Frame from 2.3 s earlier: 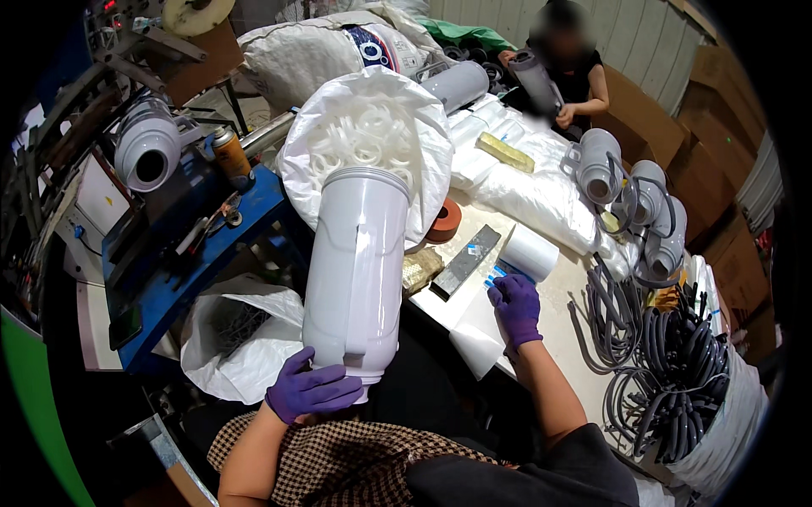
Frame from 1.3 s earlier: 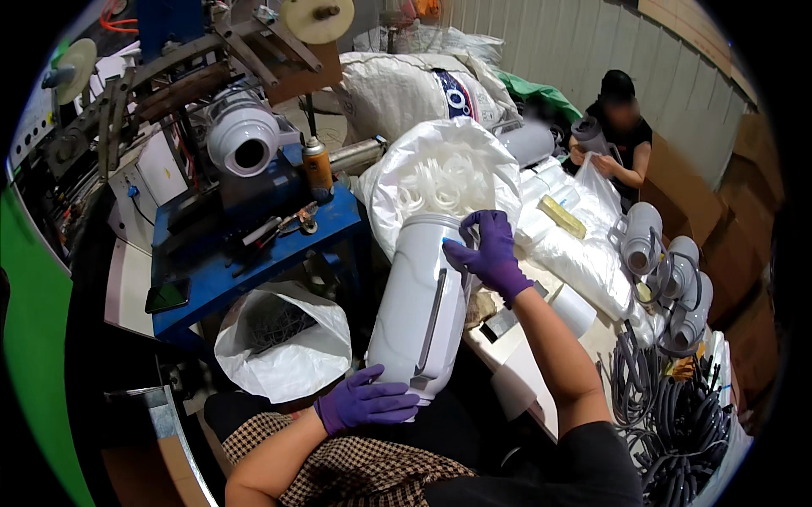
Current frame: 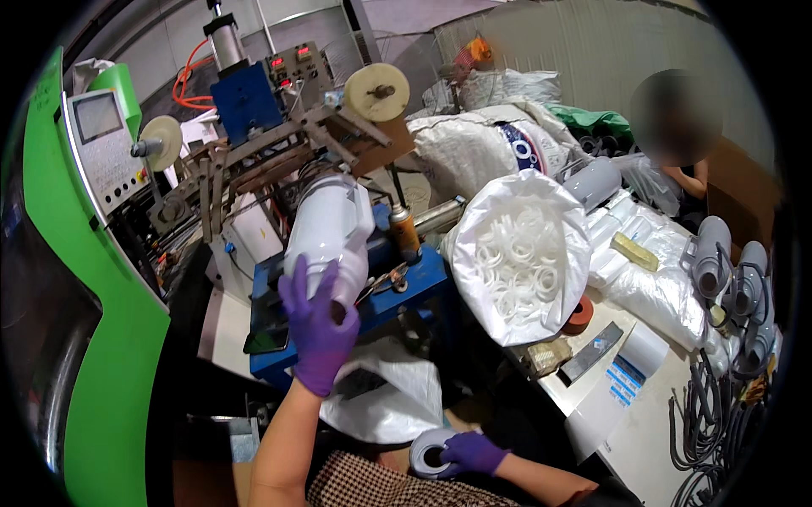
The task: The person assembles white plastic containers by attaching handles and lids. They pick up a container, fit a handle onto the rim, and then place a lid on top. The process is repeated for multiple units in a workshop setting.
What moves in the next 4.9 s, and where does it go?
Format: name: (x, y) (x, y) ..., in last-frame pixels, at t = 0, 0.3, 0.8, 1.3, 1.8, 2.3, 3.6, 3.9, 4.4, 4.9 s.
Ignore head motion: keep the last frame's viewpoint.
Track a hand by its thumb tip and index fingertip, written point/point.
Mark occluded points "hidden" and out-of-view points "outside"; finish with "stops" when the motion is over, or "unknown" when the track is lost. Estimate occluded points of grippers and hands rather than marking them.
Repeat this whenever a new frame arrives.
white plastic jug shell: (327, 243) (333, 192) (271, 256) stops
white plastic jug shell: (434, 452) (427, 449) (446, 443) (435, 438) (406, 430) (416, 448) (423, 448) (422, 441) (414, 445) (409, 444)
gray curved handle: hidden hidden hidden hidden hidden (743, 247) (484, 433) (371, 297) (368, 319) (327, 493)
left hand: (343, 308)/(335, 262) (345, 233)/(354, 221) (414, 470)/(454, 450) (409, 447)/(423, 420) (375, 345)/(386, 331) (385, 371)/(392, 360) (415, 440)/(403, 428) (329, 357)/(358, 356) (357, 367)/(397, 356) (366, 365)/(407, 357)
right hand: (446, 475)/(447, 463) (437, 466)/(431, 455) (494, 334)/(501, 308) (612, 371)/(607, 351) (726, 377)/(723, 365) (758, 298)/(759, 276) (417, 375)/(390, 356) (405, 357)/(394, 341) (409, 338)/(400, 367) (388, 444)/(377, 432)

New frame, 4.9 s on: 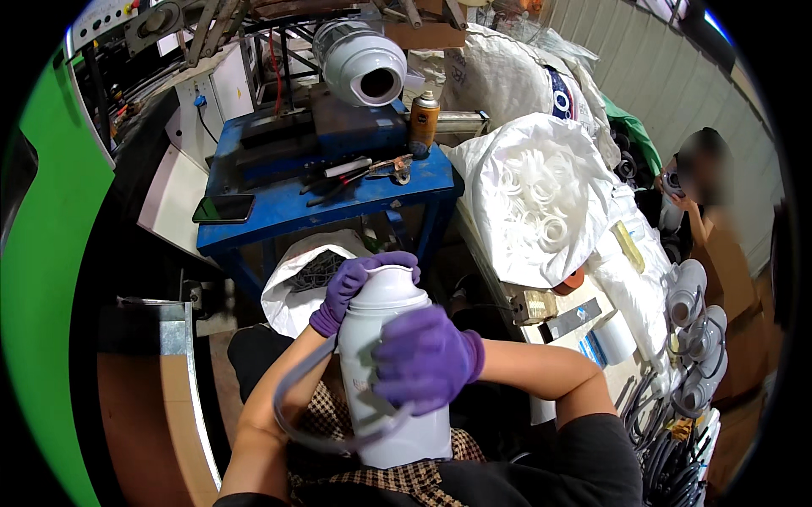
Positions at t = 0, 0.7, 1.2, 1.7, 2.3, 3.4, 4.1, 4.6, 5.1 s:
white plastic jug shell: (359, 62) (359, 62) (442, 65) (483, 132) (441, 375) (333, 391) (247, 410) (302, 389) (357, 378)
white plastic jug shell: (391, 370) (548, 251) (656, 233) stops
gray curved handle: (308, 437) (665, 306) (652, 232) stops
gray curved handle: hidden hidden hidden hidden (720, 344) (383, 196) (520, 281) (371, 198) (362, 184)
left hand: (363, 263)/(411, 263) (345, 267)/(353, 256) (370, 131)/(405, 102) (350, 196)/(385, 157) (379, 262)/(375, 254) (361, 260)/(374, 262) (355, 328)/(356, 324) (304, 231)/(376, 242) (335, 247)/(368, 261)
right hand: (391, 375)/(378, 358) (648, 282)/(635, 265) (600, 309)/(601, 300) (639, 409)/(640, 399) (692, 369)/(697, 361) (469, 267)/(439, 229) (420, 278)/(369, 244) (477, 244)/(423, 232) (415, 233)/(397, 250)

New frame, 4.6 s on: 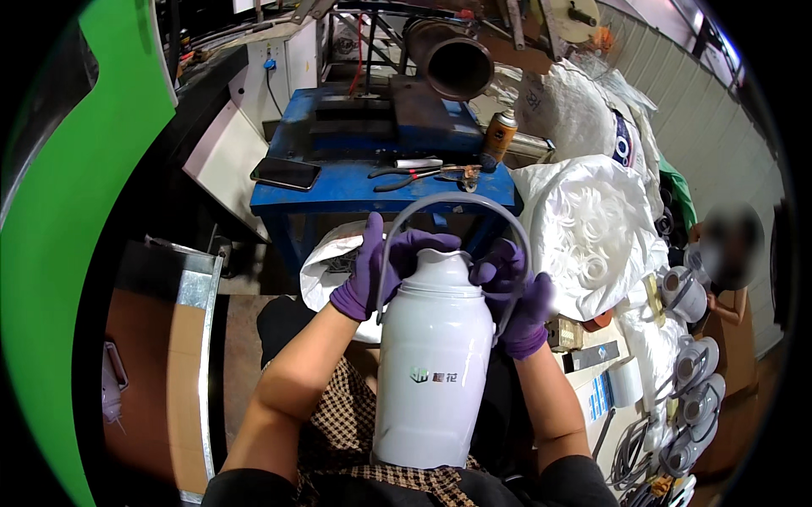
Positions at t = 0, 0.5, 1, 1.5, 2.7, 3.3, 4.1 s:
white plastic jug shell: (431, 364) (438, 365) (441, 365) (496, 364) hidden hidden hidden
white plastic jug shell: (110, 387) (110, 387) (110, 387) hidden (103, 403) (137, 358) (172, 309)
gray curved handle: (457, 198) (469, 183) (467, 185) (582, 208) hidden hidden hidden
white plastic sprue piece: hidden hidden hidden hidden (133, 466) (137, 426) (170, 316)
left hand: (385, 213)/(450, 241) (407, 236)/(434, 257) (409, 245)/(437, 257) (397, 249)/(424, 256) (153, 412)/(161, 409) (107, 402)/(110, 401) (191, 324)/(164, 286)
right hand: (543, 265)/(496, 242) (491, 241)/(469, 253) (480, 245)/(467, 261) (551, 281)/(536, 274) (461, 348)/(453, 340) (337, 384)/(332, 360) (431, 365)/(435, 344)

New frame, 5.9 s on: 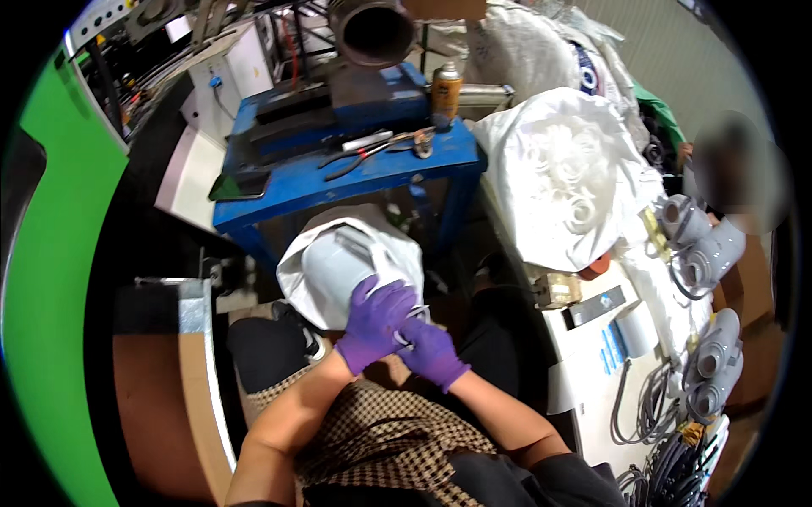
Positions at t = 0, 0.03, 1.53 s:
white plastic jug shell: (349, 276) (347, 276) (374, 300)
white plastic sprue piece: (409, 327) (408, 322) (454, 286)
left hand: (409, 316)/(413, 294) (408, 316)/(411, 294) (397, 317)/(384, 272)
right hand: (397, 352)/(390, 326) (394, 351)/(389, 329) (464, 311)/(460, 289)

